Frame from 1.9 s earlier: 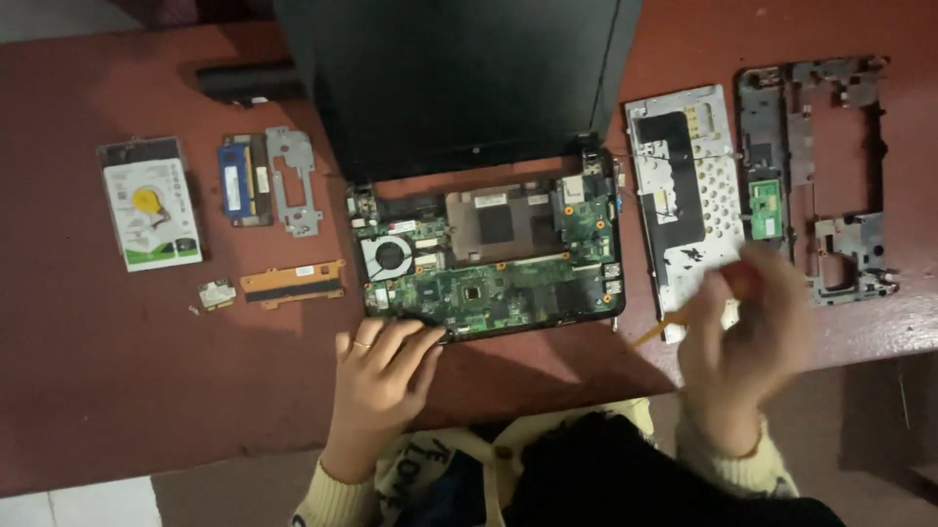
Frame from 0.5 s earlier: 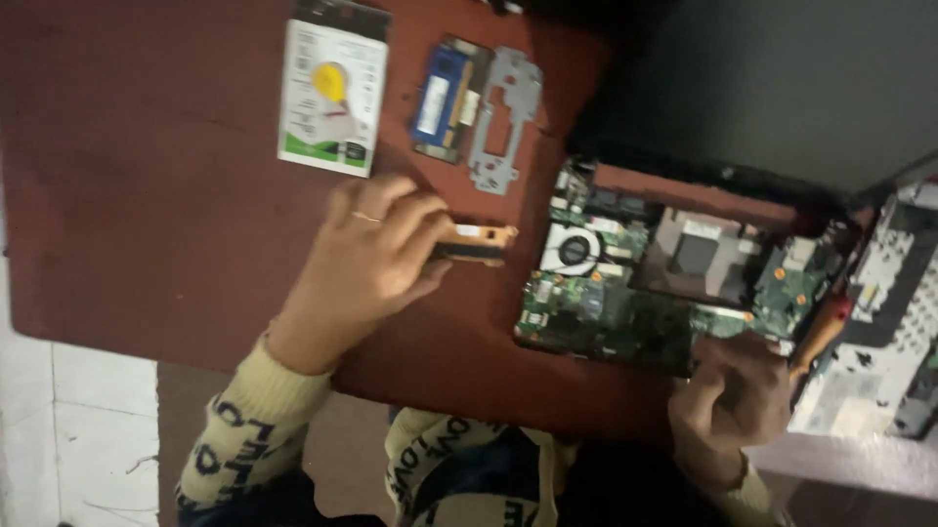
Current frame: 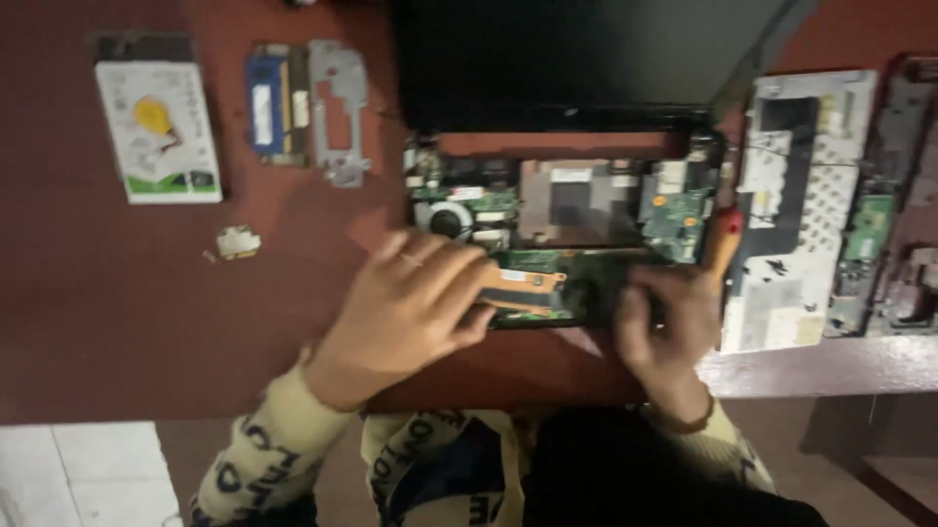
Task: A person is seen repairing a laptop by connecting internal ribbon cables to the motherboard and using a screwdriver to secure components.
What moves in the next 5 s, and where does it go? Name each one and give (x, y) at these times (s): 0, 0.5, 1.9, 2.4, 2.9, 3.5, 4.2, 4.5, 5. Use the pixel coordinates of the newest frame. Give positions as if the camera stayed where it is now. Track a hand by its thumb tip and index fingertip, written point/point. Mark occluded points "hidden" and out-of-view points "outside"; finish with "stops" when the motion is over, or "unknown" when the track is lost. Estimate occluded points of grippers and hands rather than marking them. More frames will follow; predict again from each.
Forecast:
copper heatsink with black stripe: (506, 288) (535, 272) (517, 260) stops
small wireless card with white label: (237, 243) (237, 243) (237, 243) (252, 244) (479, 291) (483, 285) (490, 298) (489, 300) (480, 297)
left hand: (484, 292)/(484, 261) (528, 285)/(520, 253) (238, 284)/(198, 234) (257, 259)/(234, 227) (484, 306)/(490, 273) (497, 308)/(501, 274) (503, 318)/(505, 288) (491, 300)/(495, 285) (490, 308)/(484, 290)
right hand: (632, 293)/(638, 275) (579, 298)/(585, 257) (574, 289)/(584, 257) (586, 292)/(598, 255) (608, 290)/(619, 253) (610, 288)/(610, 264) (600, 287)/(598, 271) (533, 305)/(518, 285) (504, 294)/(493, 293)

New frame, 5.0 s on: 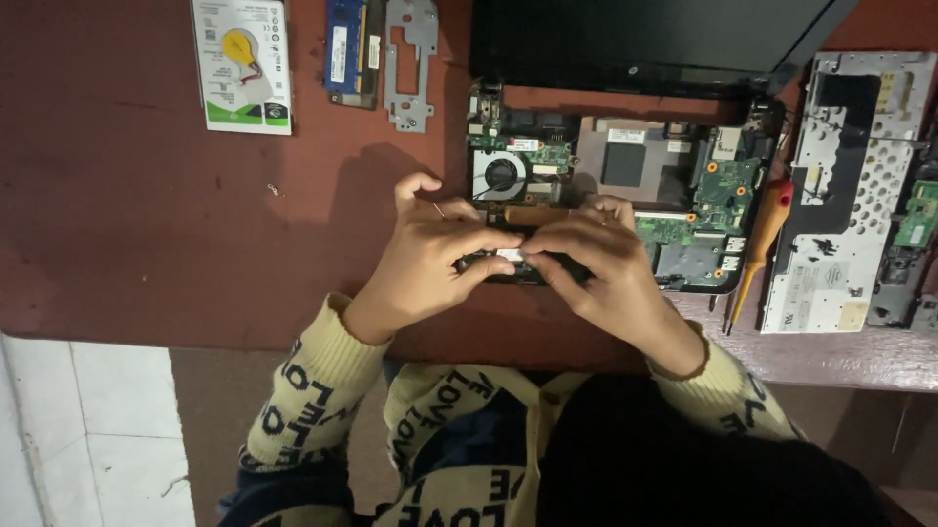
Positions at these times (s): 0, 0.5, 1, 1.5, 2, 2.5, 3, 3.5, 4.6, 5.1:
left hand: (519, 264)/(514, 246) (508, 245)/(506, 252) (504, 245)/(506, 249) (505, 245)/(507, 249) (504, 244)/(505, 251) (519, 264)/(516, 252) (458, 253)/(467, 236) (218, 253)/(184, 224) (240, 211)/(241, 199) (304, 211)/(295, 190)
right hand: (534, 252)/(523, 249) (534, 252)/(525, 254) (531, 252)/(523, 256) (529, 254)/(522, 256) (532, 255)/(525, 257) (517, 292)/(536, 242) (541, 297)/(553, 257) (595, 310)/(599, 307) (621, 284)/(617, 283) (782, 257)/(833, 238)

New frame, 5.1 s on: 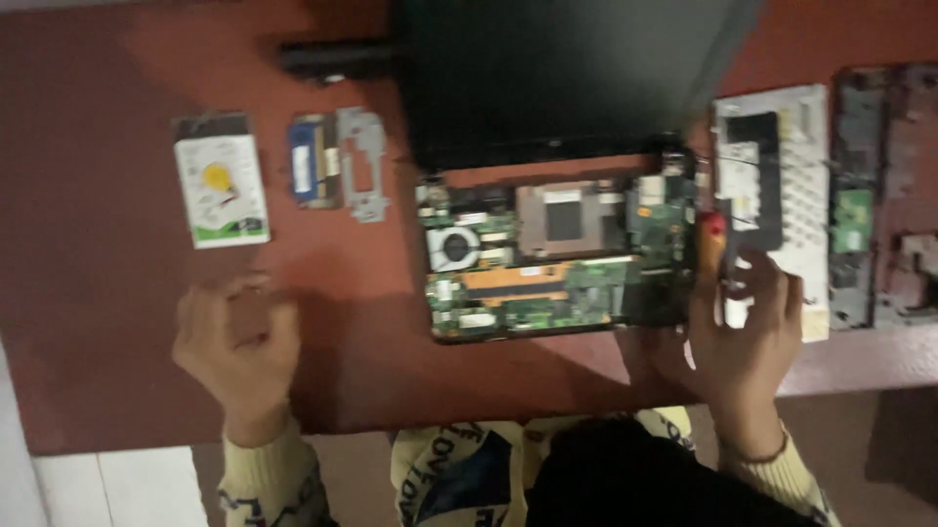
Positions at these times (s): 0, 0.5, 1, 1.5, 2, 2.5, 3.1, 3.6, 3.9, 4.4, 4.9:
orange screwdriver with red cap: (708, 271) (712, 277) (652, 263) (639, 299) (632, 306) (648, 274) (627, 308) (568, 328) (535, 329) (536, 324) (521, 328)
tiny screw: hidden (541, 241) (503, 248) (505, 243) (493, 240) (497, 242) hidden hidden hidden hidden hidden
left hand: (276, 296)/(265, 280) (513, 240)/(520, 222) (485, 250)/(497, 240) (486, 248)/(500, 236) (479, 244)/(492, 233) (494, 252)/(499, 232) (456, 310)/(465, 220) (429, 297)/(447, 199) (421, 291)/(445, 199) (484, 373)/(493, 306) (477, 369)/(506, 297)
right hand: (707, 277)/(742, 255) (732, 290)/(769, 235) (664, 282)/(728, 261) (635, 310)/(707, 305) (615, 339)/(690, 315) (645, 287)/(708, 263) (595, 293)/(683, 283) (507, 338)/(564, 345) (490, 351)/(498, 341) (474, 328)/(537, 341) (519, 362)/(513, 337)

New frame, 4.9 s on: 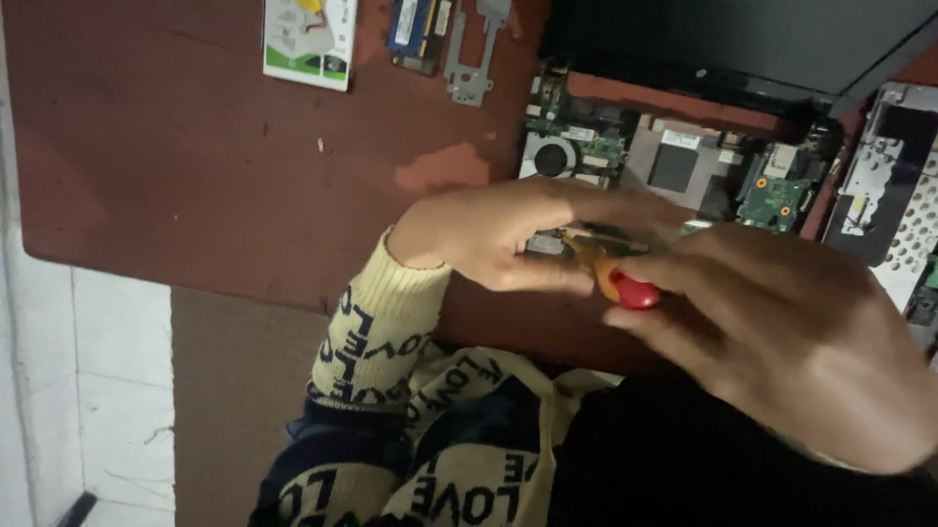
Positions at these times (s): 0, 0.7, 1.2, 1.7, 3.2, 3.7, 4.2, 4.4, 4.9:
orange screwdriver with red cap: (607, 272) (598, 275) (627, 249) (666, 213) hidden hidden hidden (644, 196) (621, 231)
left hand: (593, 298)/(662, 226) (580, 313)/(645, 207) (607, 267)/(608, 234) (605, 305)/(694, 166) (610, 233)/(610, 225) (583, 200)/(575, 220) (546, 265)/(561, 185) (367, 215)/(337, 164) (298, 175)/(254, 125)
right hand: (646, 303)/(654, 273) (604, 275)/(630, 249) (741, 327)/(713, 279) (691, 300)/(688, 272) (620, 260)/(623, 248) (591, 420)/(686, 411) (564, 277)/(630, 328) (642, 214)/(657, 289) (629, 201)/(629, 236)

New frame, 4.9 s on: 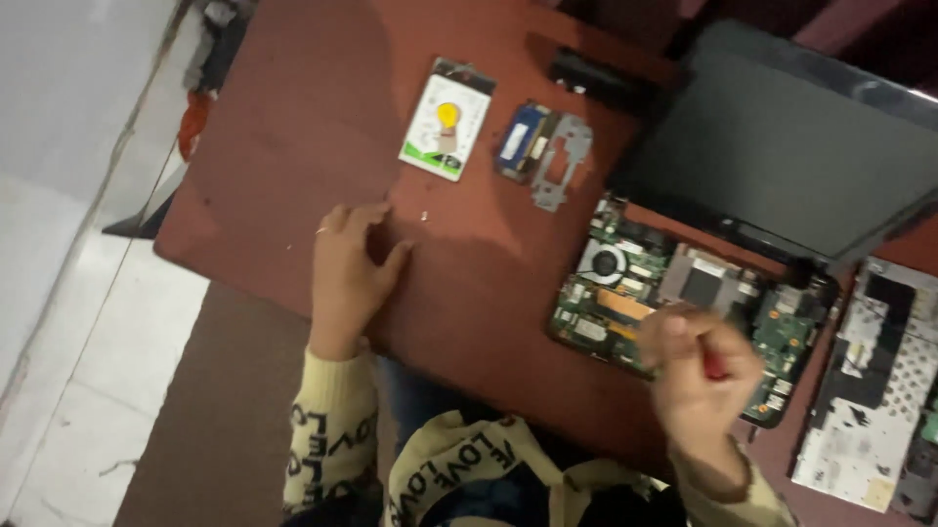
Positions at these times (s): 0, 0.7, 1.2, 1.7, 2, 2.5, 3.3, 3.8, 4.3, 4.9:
orange screwdriver with red cap: (660, 346) (761, 346) (800, 316) (788, 388) (781, 388) (778, 391) (783, 387) (704, 393) (676, 378) (659, 365)
tiny screw: (424, 217) (401, 231) (529, 258) (684, 290) (685, 288) (685, 295) hidden hidden hidden hidden
left hand: (402, 252)/(387, 211) (393, 232)/(399, 223) (565, 235)/(569, 223) (665, 285)/(677, 282) (665, 289)/(679, 289) (669, 294)/(686, 289) (667, 318)/(693, 257) (575, 316)/(608, 281) (567, 302)/(609, 269) (572, 307)/(612, 281)
right hand: (668, 323)/(665, 350) (833, 335)/(797, 351) outside/(840, 309) (795, 411)/(804, 401) (808, 423)/(809, 413) (794, 420)/(798, 410) (833, 422)/(817, 399) (707, 397)/(746, 375) (665, 374)/(709, 356) (627, 344)/(668, 337)

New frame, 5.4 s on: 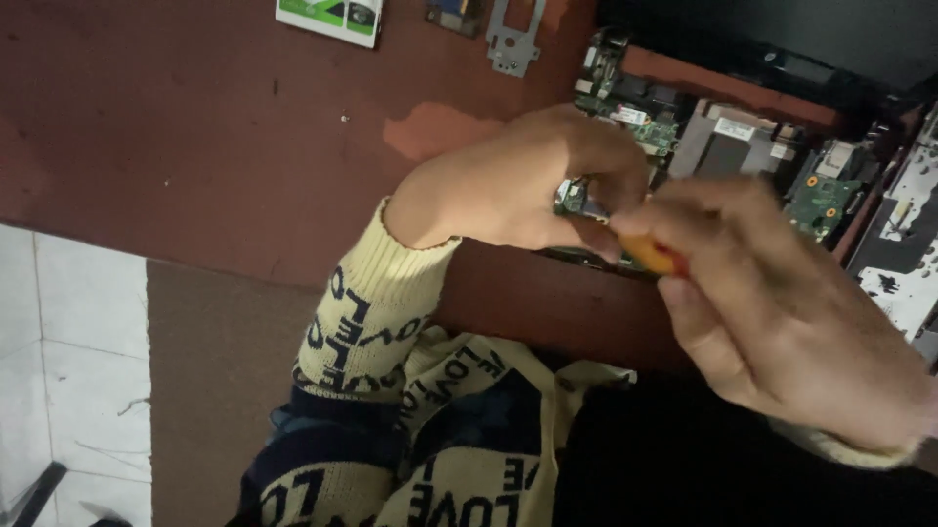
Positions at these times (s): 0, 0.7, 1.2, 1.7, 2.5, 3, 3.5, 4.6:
orange screwdriver with red cap: (645, 249) (641, 263) (664, 246) (645, 240) (624, 247) (608, 225) hidden (669, 249)
left hand: (609, 267)/(621, 213) (612, 257)/(645, 252) (641, 272)/(652, 246) (609, 266)/(628, 228) (586, 267)/(614, 247) (566, 301)/(593, 199) (563, 238)/(582, 210) (300, 88)/(293, 89)
right hand: (672, 274)/(642, 207) (729, 322)/(676, 266) (647, 264)/(725, 253) (600, 228)/(696, 262) (622, 320)/(644, 208) (628, 217)/(666, 195) (603, 304)/(589, 231) (683, 277)/(711, 244)

